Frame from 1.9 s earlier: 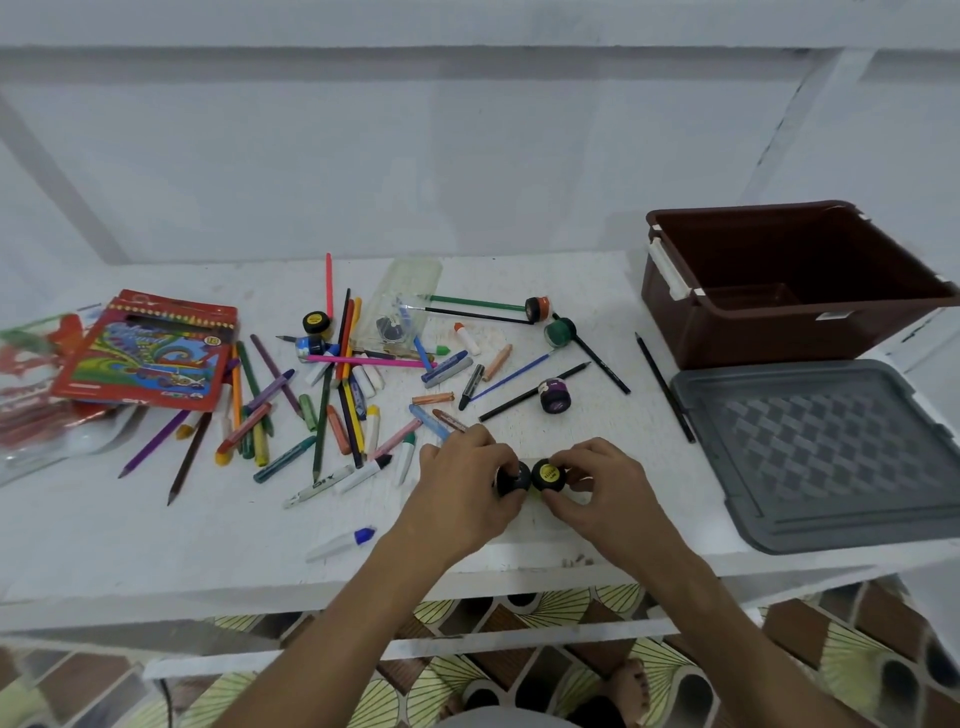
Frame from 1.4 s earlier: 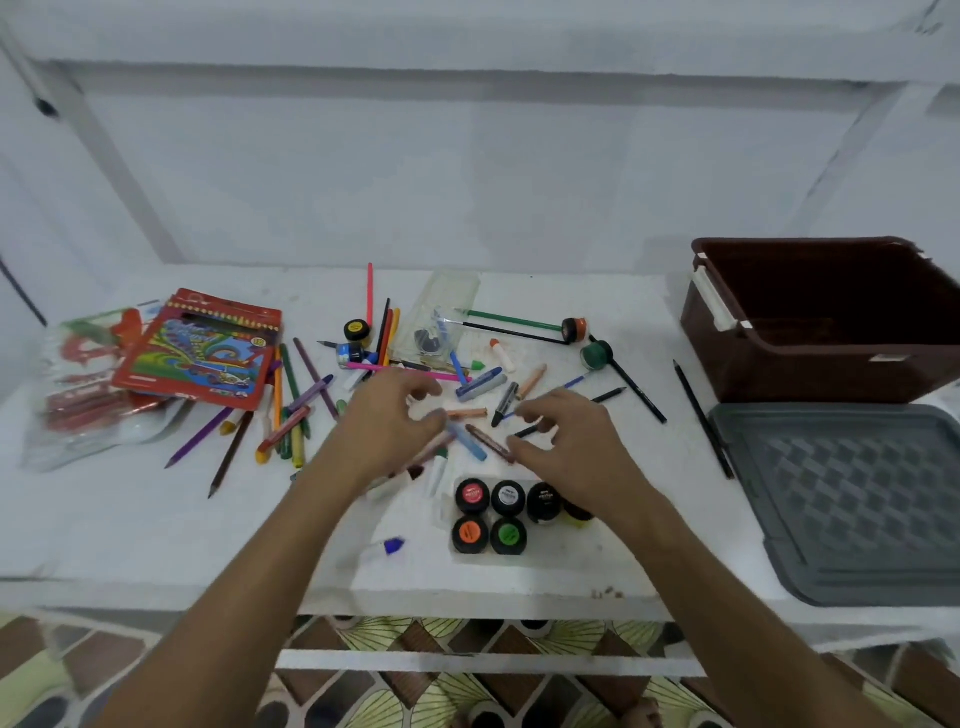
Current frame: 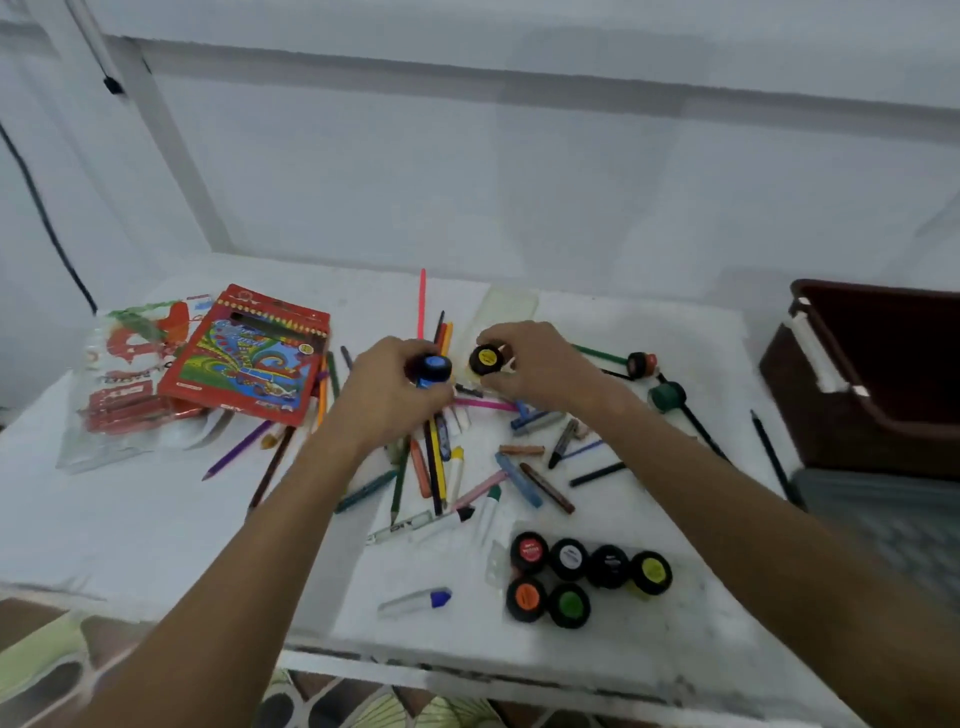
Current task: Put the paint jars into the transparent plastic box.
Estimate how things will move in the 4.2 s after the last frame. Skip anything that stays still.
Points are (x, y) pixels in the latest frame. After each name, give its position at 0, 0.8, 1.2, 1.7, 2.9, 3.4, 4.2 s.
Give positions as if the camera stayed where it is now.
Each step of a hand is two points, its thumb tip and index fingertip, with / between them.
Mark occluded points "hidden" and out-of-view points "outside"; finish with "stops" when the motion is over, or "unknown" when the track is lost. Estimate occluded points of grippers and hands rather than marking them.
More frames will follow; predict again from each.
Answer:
blue paint jar: (430, 369) (710, 581) (699, 586) stops
golden yellow paint jar: (487, 359) (758, 597) (744, 594) stops
purple paint jar: (667, 480) (667, 480) (667, 480) (667, 480) (663, 466) (627, 472) (624, 609)
teal green paint jar: (666, 396) (666, 396) (666, 396) (666, 396) (672, 394) (687, 465) (663, 610)
left hand: (449, 389)/(441, 349) (718, 604)/(715, 560) (707, 605)/(703, 557) (713, 600)/(721, 579) (695, 478)/(643, 451) (654, 493)/(644, 463) (658, 648)/(649, 599)
right hand: (484, 377)/(481, 355) (742, 613)/(738, 557) (729, 610)/(729, 550) (742, 610)/(730, 555) (667, 398)/(688, 409) (675, 494)/(692, 456) (645, 662)/(659, 586)

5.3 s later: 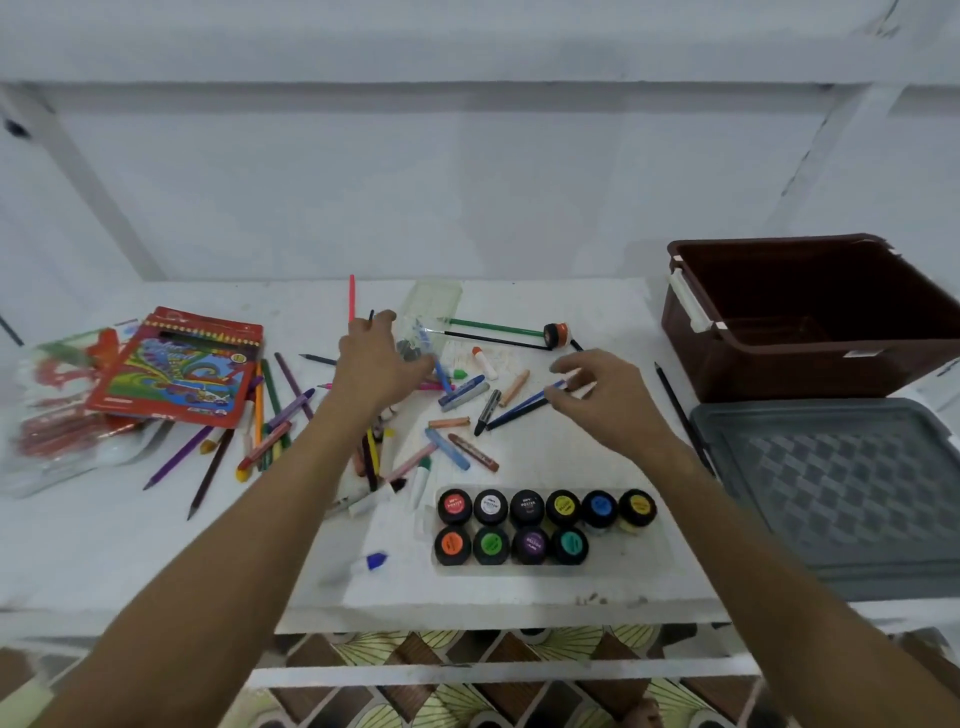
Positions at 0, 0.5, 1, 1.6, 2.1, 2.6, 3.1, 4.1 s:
dark blue paint jar: (408, 350) (408, 350) (408, 350) (403, 354) (424, 351) (589, 496) (605, 538) hidden
orange-brown paint jar: (555, 335) (556, 333) (548, 335) (519, 352) (515, 378) (638, 507) (648, 540) hidden
clear plastic paint box lid: (426, 315) (428, 311) (371, 322) (335, 340) (335, 340) (335, 340) (335, 340) (332, 352)
left hand: (433, 358)/(391, 316) (443, 362)/(398, 317) (372, 351)/(320, 322) (400, 362)/(388, 319) (436, 352)/(431, 334) (612, 515)/(602, 480) (639, 559)/(613, 517) (310, 414)/(275, 387)
right hand: (544, 389)/(547, 369) (558, 340)/(556, 304) (544, 342)/(538, 326) (512, 354)/(515, 334) (512, 383)/(512, 356) (641, 525)/(628, 489) (647, 550)/(632, 503) (374, 399)/(367, 384)

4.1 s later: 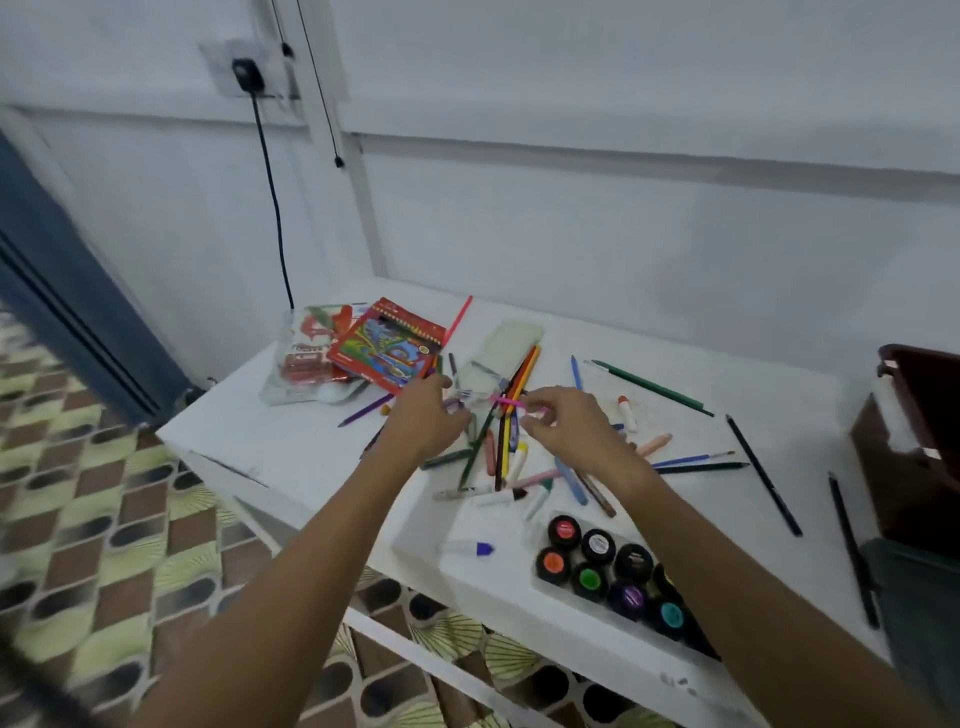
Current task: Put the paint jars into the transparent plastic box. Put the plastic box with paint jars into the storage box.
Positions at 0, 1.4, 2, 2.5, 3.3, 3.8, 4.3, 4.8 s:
black paint jar: (633, 563) (633, 563) (633, 563) (633, 563) (633, 563) (633, 563) (633, 563) (926, 385)
lemon yellow paint jar: (673, 571) (673, 571) (673, 571) (673, 571) (673, 571) (673, 571) (673, 571) outside
blue paint jar: (714, 588) (714, 588) (714, 588) (714, 588) (714, 588) (714, 588) (714, 588) outside
golden yellow paint jar: (759, 607) (759, 607) (759, 607) (759, 607) (759, 607) (759, 607) (759, 607) outside
purple paint jar: (629, 599) (629, 599) (629, 599) (629, 599) (629, 599) (629, 599) (629, 599) (928, 427)
teal green paint jar: (667, 617) (667, 617) (667, 617) (667, 617) (667, 617) (667, 617) (667, 617) outside
dark blue paint jar: hidden (711, 628) (711, 628) (711, 628) (711, 628) (711, 628) (711, 628) outside
orange-brown paint jar: hidden (758, 650) (758, 650) (758, 650) (758, 650) (758, 650) (758, 650) outside
clear plastic paint box lid: (494, 365) (649, 490) (648, 579) (646, 581) (648, 577) (652, 579) (652, 573) outside
clear plastic paint jar box: (645, 594) (645, 594) (645, 594) (645, 594) (645, 594) (645, 594) (650, 580) outside
left hand: (467, 408)/(447, 379) (555, 515)/(596, 428) (552, 586)/(596, 492) (550, 593)/(587, 502) (547, 539)/(512, 512) (562, 546)/(558, 556) (575, 549)/(569, 519) (852, 434)/(801, 405)
right hand: (521, 412)/(518, 398) (708, 551)/(729, 458) (705, 672)/(750, 566) (706, 676)/(741, 570) (771, 638)/(789, 632) (774, 640)/(780, 626) (746, 638)/(776, 612) outside

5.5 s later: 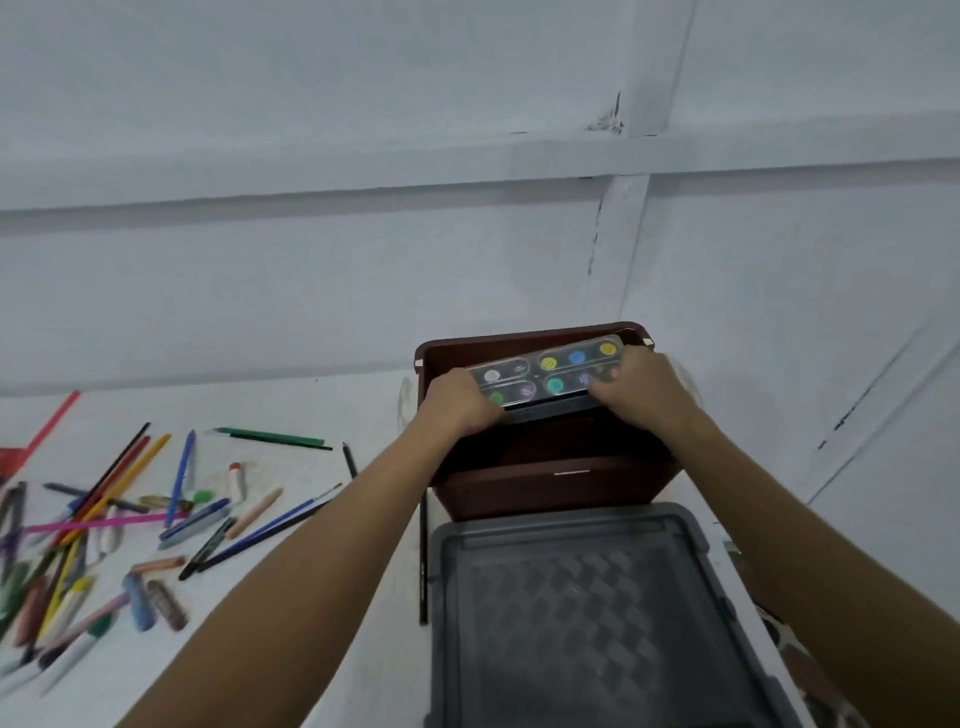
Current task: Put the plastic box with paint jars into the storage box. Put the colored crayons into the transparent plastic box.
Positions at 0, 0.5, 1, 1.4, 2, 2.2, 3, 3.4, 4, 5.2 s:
black paint jar: (519, 368) (518, 390) (521, 397) (520, 399) (519, 400) (519, 399) hidden hidden hidden hidden
lemon yellow paint jar: (549, 363) (546, 388) (547, 393) (547, 400) (546, 399) (546, 398) hidden hidden hidden hidden
blue paint jar: (578, 357) (572, 385) (574, 391) (571, 397) (570, 396) (572, 397) hidden hidden hidden hidden
golden yellow paint jar: (607, 350) (597, 381) (598, 387) hidden hidden hidden hidden hidden hidden hidden
purple paint jar: (525, 390) (525, 411) (524, 419) (524, 420) (524, 420) (524, 421) hidden hidden hidden hidden
teal green paint jar: (555, 386) (550, 410) (552, 417) (552, 419) (551, 418) (552, 419) hidden hidden hidden hidden
dark blue paint jar: (585, 378) (577, 407) (579, 413) (578, 416) (577, 415) (579, 416) hidden hidden hidden hidden
clear plastic paint box lid: (540, 375) (538, 400) (539, 405) (538, 409) (537, 409) (538, 408) (546, 406) stops
clear plastic paint jar box: (542, 384) (540, 408) (539, 414) (538, 417) (537, 418) (538, 417) (546, 412) stops
left hand: (514, 410)/(486, 392) (496, 425)/(474, 405) (497, 441)/(471, 412) (485, 430)/(471, 412) (498, 443)/(474, 414) (482, 424)/(471, 412) (167, 426)/(170, 412) outside outside outside
right hand: (584, 379)/(603, 372) (585, 412)/(601, 388) (580, 422)/(605, 391) (578, 437)/(592, 401) (582, 429)/(590, 399) (582, 431)/(590, 405) (216, 411)/(218, 392) outside outside outside

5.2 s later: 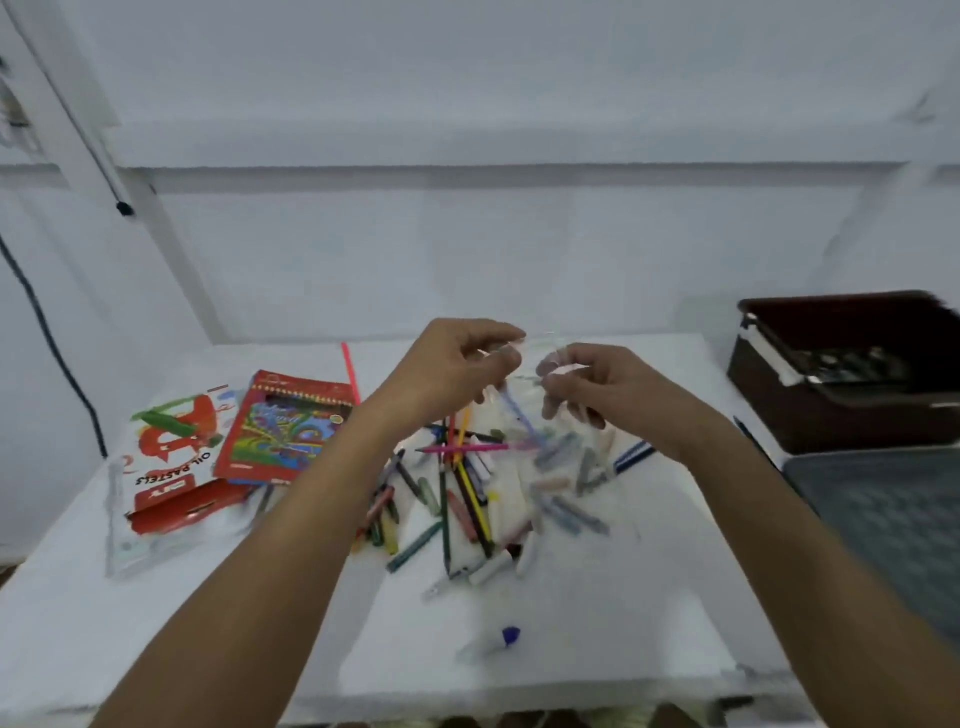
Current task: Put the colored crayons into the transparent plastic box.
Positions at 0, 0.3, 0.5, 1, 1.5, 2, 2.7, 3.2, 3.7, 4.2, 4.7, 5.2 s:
clear ribbed crayon tray: (555, 443) (633, 427) (661, 469) (659, 581) (642, 557) (639, 566) stops
green-tipped white crayon: (545, 433) (545, 433) (545, 433) (545, 433) (545, 433) (545, 433) (545, 433) (534, 429) (590, 551) (588, 570) stops
orange-tipped white crayon: (578, 421) (578, 421) (578, 421) (578, 421) (578, 421) (578, 421) (575, 417) (590, 422) (622, 546) (617, 572) stops
left hand: (519, 351)/(526, 332) (557, 375)/(550, 355) (571, 432)/(565, 400) (599, 573)/(576, 554) (594, 548)/(563, 538) (563, 464)/(555, 451) (520, 419)/(514, 411) (531, 433)/(514, 420) (595, 563)/(584, 550) (617, 579)/(587, 559) (599, 564)/(586, 545) (606, 569)/(587, 544)
right hand: (543, 376)/(537, 378) (692, 441)/(673, 420) (747, 475)/(719, 460) (742, 547)/(736, 531) (725, 527)/(723, 504) (654, 464)/(648, 455) (577, 423)/(584, 421) (596, 431)/(594, 428) (624, 563)/(626, 552) (618, 567)/(603, 545) (613, 582)/(600, 537) (611, 580)/(595, 534)

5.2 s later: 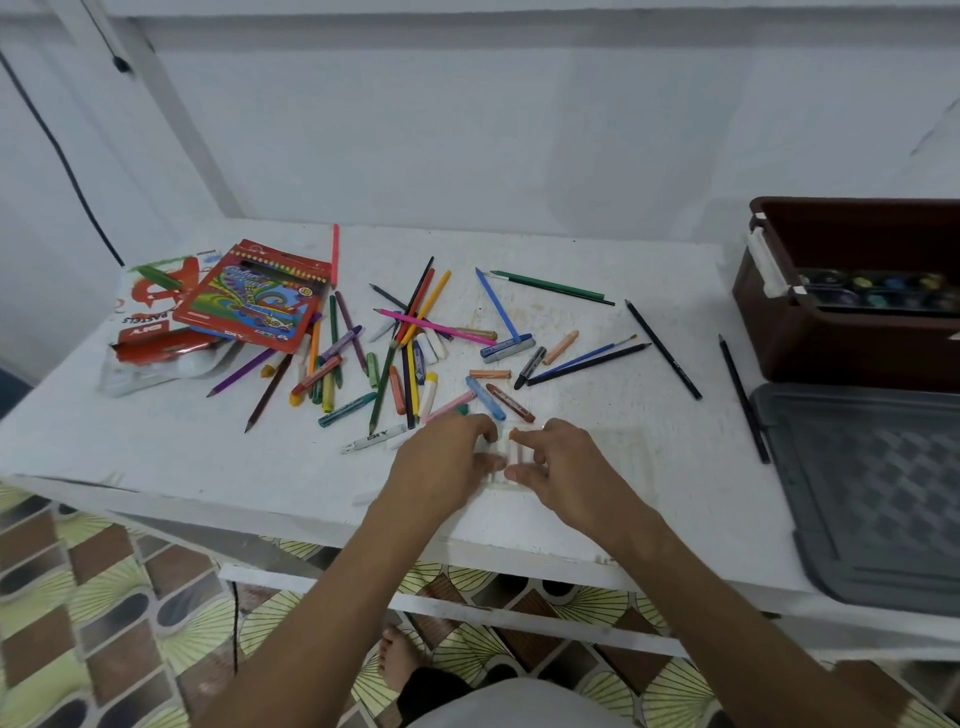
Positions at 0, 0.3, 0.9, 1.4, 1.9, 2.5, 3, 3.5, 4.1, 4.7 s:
yellow-tipped white crayon: (429, 392) (429, 392) (429, 389) (429, 387) (425, 381) (488, 411) (501, 440) (499, 452) stops
white crayon: (437, 344) (437, 344) (437, 344) (440, 344) (456, 346) (533, 417) (530, 456) stops
left hand: (505, 450)/(496, 428) (497, 464)/(497, 429) (446, 408)/(448, 391) (441, 390)/(406, 399) (433, 389)/(404, 402) (487, 414)/(482, 430) (510, 437)/(503, 445) (503, 447)/(505, 435) stops
right hand: (505, 460)/(507, 420) (509, 464)/(509, 421) (490, 430)/(492, 404) (435, 348)/(455, 359) (453, 345)/(460, 348) (528, 392)/(523, 384) (514, 432)/(530, 425) (530, 454)/(527, 424) (532, 451)/(527, 415) (516, 460)/(522, 415)

